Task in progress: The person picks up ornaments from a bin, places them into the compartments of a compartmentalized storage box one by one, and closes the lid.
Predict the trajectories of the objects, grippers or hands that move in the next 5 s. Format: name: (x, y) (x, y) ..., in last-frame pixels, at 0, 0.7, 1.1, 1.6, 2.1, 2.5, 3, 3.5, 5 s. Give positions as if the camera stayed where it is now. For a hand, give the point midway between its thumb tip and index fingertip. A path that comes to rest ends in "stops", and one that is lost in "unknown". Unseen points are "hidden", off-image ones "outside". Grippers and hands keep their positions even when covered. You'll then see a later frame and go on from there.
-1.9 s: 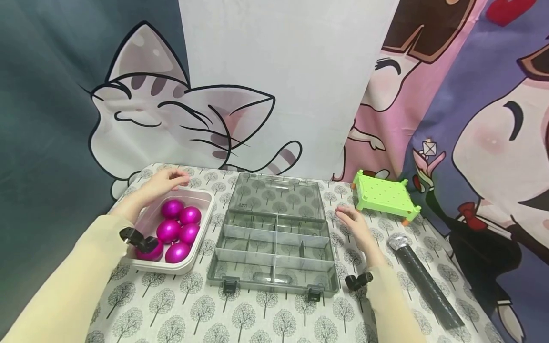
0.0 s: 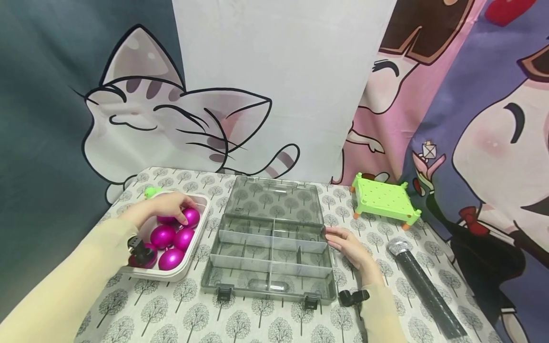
magenta ball ornament: (190, 217) (190, 220) (190, 217) (183, 205) (200, 190) (238, 184) (285, 197) (301, 218) (305, 234)
left hand: (191, 218) (194, 221) (194, 219) (187, 205) (203, 187) (241, 182) (290, 197) (308, 219) (305, 229)

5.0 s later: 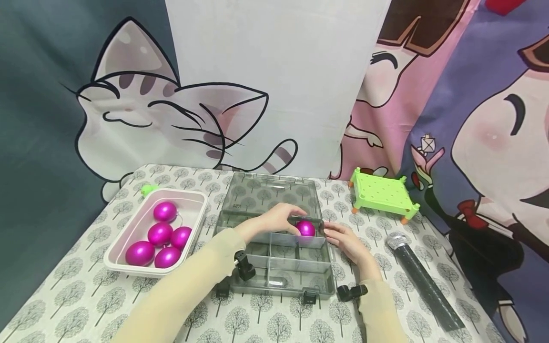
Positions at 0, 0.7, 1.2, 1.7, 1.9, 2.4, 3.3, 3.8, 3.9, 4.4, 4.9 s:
magenta ball ornament: (165, 212) (165, 212) (165, 212) (165, 212) (163, 212) (164, 213) (167, 214) (166, 208) (166, 203) (181, 184) (218, 189)
left hand: (303, 226) (243, 193) (189, 189) (169, 200) (167, 205) (168, 210) (171, 216) (169, 209) (169, 204) (186, 182) (222, 187)

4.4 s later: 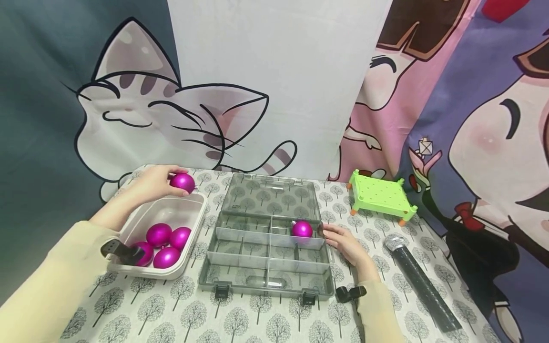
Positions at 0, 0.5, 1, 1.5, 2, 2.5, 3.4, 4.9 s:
magenta ball ornament: (182, 184) (219, 189) (239, 203) (246, 217) (247, 220) (247, 221) (247, 226) (247, 226)
left hand: (186, 182) (222, 188) (244, 205) (251, 221) (251, 224) (250, 224) (218, 205) (184, 235)

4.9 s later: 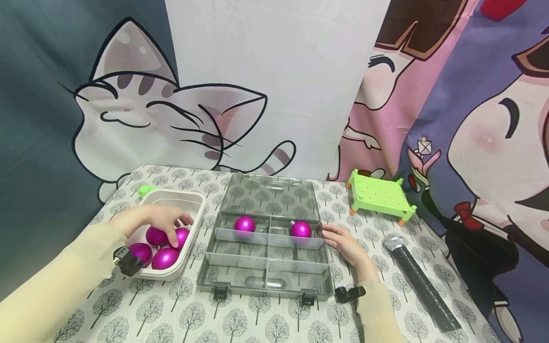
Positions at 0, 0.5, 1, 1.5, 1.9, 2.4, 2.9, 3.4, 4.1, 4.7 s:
magenta ball ornament: (180, 237) (180, 237) (180, 236) (178, 223) (184, 205) (217, 191) (264, 194) (297, 211) (310, 237) (312, 247)
left hand: (182, 235) (180, 240) (180, 239) (179, 225) (186, 207) (220, 191) (267, 196) (301, 213) (315, 240) (317, 252)

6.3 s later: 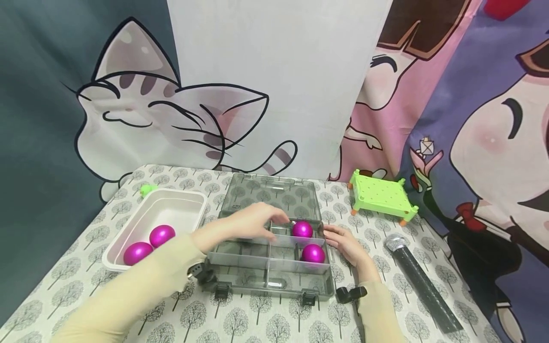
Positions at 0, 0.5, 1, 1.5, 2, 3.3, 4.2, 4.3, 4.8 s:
magenta ball ornament: (162, 236) (162, 236) (162, 236) (162, 236) (164, 236) (167, 218) (221, 197) (229, 198) (262, 213)
left hand: (282, 231) (223, 203) (183, 209) (173, 224) (169, 236) (171, 222) (225, 199) (233, 200) (268, 214)

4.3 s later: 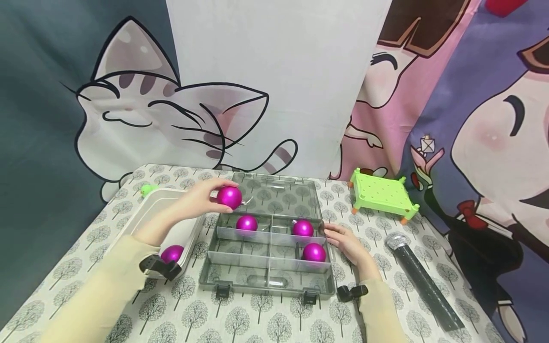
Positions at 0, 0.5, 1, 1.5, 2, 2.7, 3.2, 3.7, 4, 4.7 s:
magenta ball ornament: (229, 197) (262, 212) (280, 228) (287, 240) (286, 245) (286, 246) (285, 251) stops
left hand: (233, 199) (268, 213) (287, 231) (292, 244) (292, 249) (292, 251) (288, 248) (253, 233) (220, 225) (181, 231)

